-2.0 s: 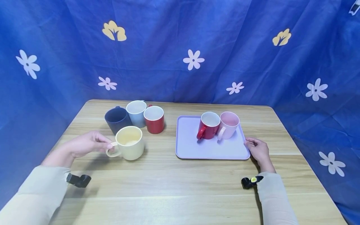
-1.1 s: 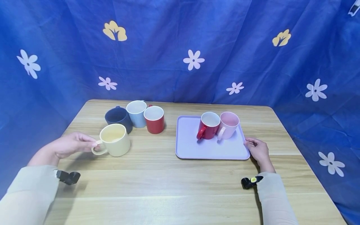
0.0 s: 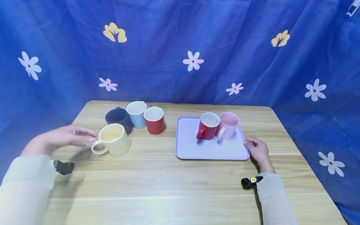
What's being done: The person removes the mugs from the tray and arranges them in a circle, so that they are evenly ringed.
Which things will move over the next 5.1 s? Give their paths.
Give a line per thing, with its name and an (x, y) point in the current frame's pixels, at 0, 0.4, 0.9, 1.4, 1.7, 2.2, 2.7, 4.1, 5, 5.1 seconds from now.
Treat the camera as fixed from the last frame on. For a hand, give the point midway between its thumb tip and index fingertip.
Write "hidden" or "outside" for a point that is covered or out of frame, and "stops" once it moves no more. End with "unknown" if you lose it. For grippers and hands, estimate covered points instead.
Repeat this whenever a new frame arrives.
red mug with white interior: (209, 126) (209, 126) (209, 126) (209, 126) (209, 126) (209, 126) (209, 126) (209, 126) (201, 134) (198, 135)
left hand: (85, 139) (83, 120) (102, 107) (131, 107) (148, 112) (170, 121) (183, 129) (193, 133) (179, 138) (176, 139)

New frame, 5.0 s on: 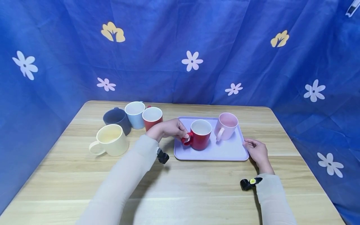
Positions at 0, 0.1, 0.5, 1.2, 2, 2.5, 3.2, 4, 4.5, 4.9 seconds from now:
red mug with white interior: (200, 135) (197, 136) (189, 138) (165, 146) (140, 150) (132, 150) stops
left hand: (178, 139) (175, 140) (165, 143) (141, 153) (115, 161) (108, 162) (106, 161) (94, 145) (104, 121) (121, 109)

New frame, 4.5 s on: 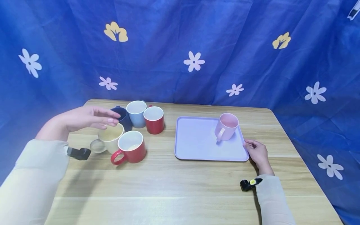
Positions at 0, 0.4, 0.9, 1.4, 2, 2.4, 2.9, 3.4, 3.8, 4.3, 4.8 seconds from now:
pink mug: (227, 127) (227, 127) (227, 127) (227, 127) (227, 127) (227, 127) (227, 127) (227, 127) (225, 130) (219, 139) (210, 140)
left hand: (106, 119) (122, 107) (152, 102) (180, 112) (200, 125) (211, 132) (213, 133) (214, 134) (208, 137) (197, 144) (188, 145)

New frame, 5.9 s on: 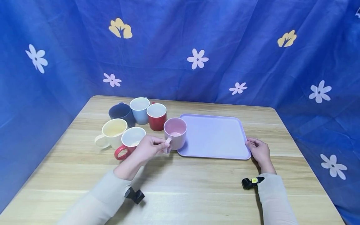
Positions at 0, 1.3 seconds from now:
pink mug: (175, 134) (157, 134)
left hand: (160, 146) (150, 146)

